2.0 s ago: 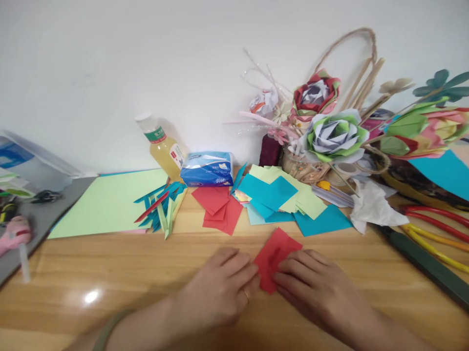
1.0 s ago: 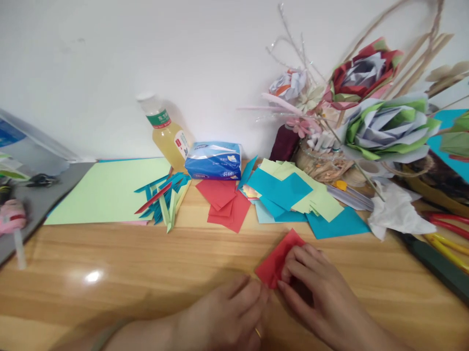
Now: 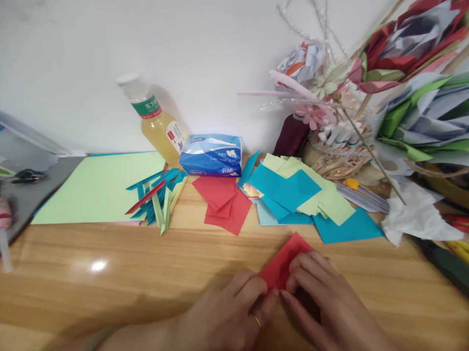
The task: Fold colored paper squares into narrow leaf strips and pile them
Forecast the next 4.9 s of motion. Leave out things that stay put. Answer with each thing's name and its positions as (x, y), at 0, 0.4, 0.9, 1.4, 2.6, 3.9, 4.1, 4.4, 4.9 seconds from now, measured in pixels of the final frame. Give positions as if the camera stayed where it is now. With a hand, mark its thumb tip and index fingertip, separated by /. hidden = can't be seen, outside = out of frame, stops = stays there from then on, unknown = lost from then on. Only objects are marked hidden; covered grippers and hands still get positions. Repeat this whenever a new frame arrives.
red paper piece: (286, 264) (286, 266) (286, 272) (272, 300) (292, 313) (289, 318) (291, 319) (291, 319) (302, 335)
left hand: (267, 305)/(278, 292) (270, 308)/(272, 301) (267, 305)/(271, 302) (253, 272)/(255, 263) (257, 279)/(259, 273) (259, 284)/(265, 271) (257, 284)/(265, 270) (258, 283)/(266, 272) (254, 280)/(263, 271)
right hand: (286, 287)/(290, 300) (289, 288)/(289, 298) (298, 286)/(298, 293) (283, 348)/(252, 320) (295, 286)/(272, 268) (293, 294)/(273, 280) (297, 297)/(274, 276) (295, 297)/(273, 274) (316, 309)/(291, 286)

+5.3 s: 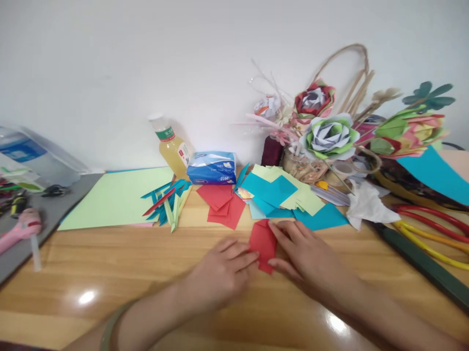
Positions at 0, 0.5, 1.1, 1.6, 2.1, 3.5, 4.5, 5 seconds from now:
red paper piece: (263, 245) (262, 242) (260, 240) (261, 240) (263, 241) (266, 279) (267, 281) (256, 254)
left hand: (252, 272)/(260, 267) (245, 266)/(253, 265) (250, 284)/(248, 283) (250, 269)/(256, 267) (249, 270)/(252, 269) (252, 258)/(247, 255) (251, 262)/(257, 255) (245, 256)/(240, 259)
right hand: (267, 255)/(266, 229) (268, 261)/(264, 266) (266, 251)/(270, 261) (265, 251)/(270, 261) (276, 255)/(266, 258) (271, 261)/(257, 256) (283, 257)/(272, 256) (280, 264)/(269, 259)

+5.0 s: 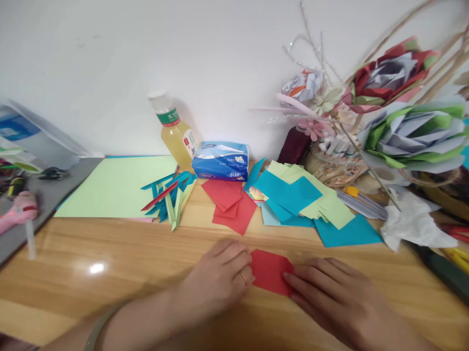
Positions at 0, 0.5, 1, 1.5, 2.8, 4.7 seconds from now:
red paper piece: (270, 272) (271, 267) (271, 262) (270, 261) (270, 262) (266, 281)
left hand: (256, 274)/(249, 273) (257, 271)/(256, 276) (256, 270)/(255, 280) (255, 264)/(255, 274) (251, 266)/(247, 269) (257, 281)/(265, 251)
right hand: (301, 290)/(286, 281) (298, 281)/(291, 278) (297, 274)/(294, 280) (294, 263)/(296, 276) (303, 264)/(287, 269) unknown

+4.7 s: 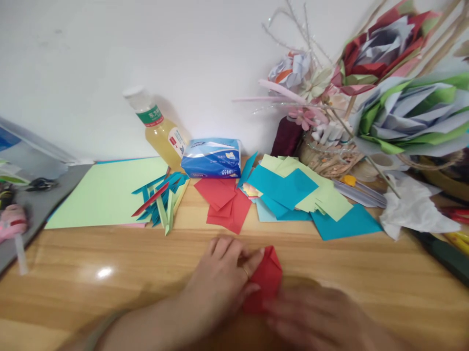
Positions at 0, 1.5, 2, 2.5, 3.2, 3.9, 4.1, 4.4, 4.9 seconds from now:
red paper piece: (264, 280) (266, 263) (264, 260) (263, 258) (264, 258) (256, 258) (257, 259) (260, 260) (264, 260)
left hand: (256, 280)/(262, 248) (249, 264)/(248, 267) (246, 259)/(247, 268) (244, 256)/(245, 265) (244, 257)/(242, 262) (239, 257)/(251, 256) (242, 271)/(255, 254) (246, 282)/(256, 260) (238, 279)/(248, 262)

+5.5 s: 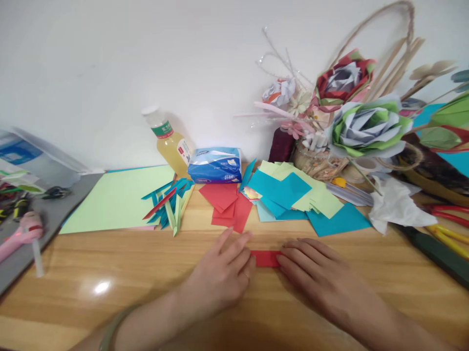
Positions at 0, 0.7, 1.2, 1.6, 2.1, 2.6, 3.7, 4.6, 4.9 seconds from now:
red paper piece: (265, 258) (266, 255) (268, 256) (273, 256) (276, 256) (269, 260) (273, 263) (275, 276) (274, 265)
left hand: (251, 266)/(255, 262) (251, 247)/(247, 254) (247, 244)/(243, 247) (262, 257)/(274, 248) (261, 260)/(271, 251) (260, 259)/(266, 256) (259, 254)/(262, 268) (269, 269)/(261, 283) (269, 263)/(255, 276)
right hand: (290, 269)/(277, 263) (286, 247)/(284, 257) (289, 248)/(290, 258) (302, 272)/(277, 256) (295, 258)/(285, 246) (288, 253)/(279, 256) (287, 259)/(299, 283) unknown

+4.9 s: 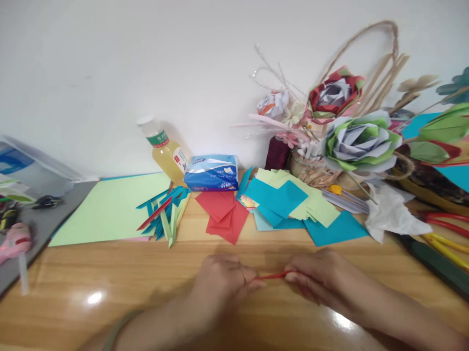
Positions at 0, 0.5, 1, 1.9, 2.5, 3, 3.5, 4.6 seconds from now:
red paper piece: (272, 277) (266, 269) (236, 225) (170, 220) stops
red paper piece: (215, 205) (215, 205) (215, 205) (216, 205) (236, 223) (273, 265) (267, 264) (271, 257)
left hand: (265, 277)/(252, 290) (246, 265)/(240, 275) (204, 227)/(206, 237) (225, 216)/(219, 199) (233, 240)/(236, 235) (257, 271)/(258, 262) (264, 283)/(257, 269) (246, 257)/(247, 264)
right hand: (286, 274)/(300, 296) (290, 275)/(300, 293) (294, 258)/(314, 280) (280, 263)/(294, 283) (285, 263)/(271, 247) (291, 272)/(295, 294) unknown

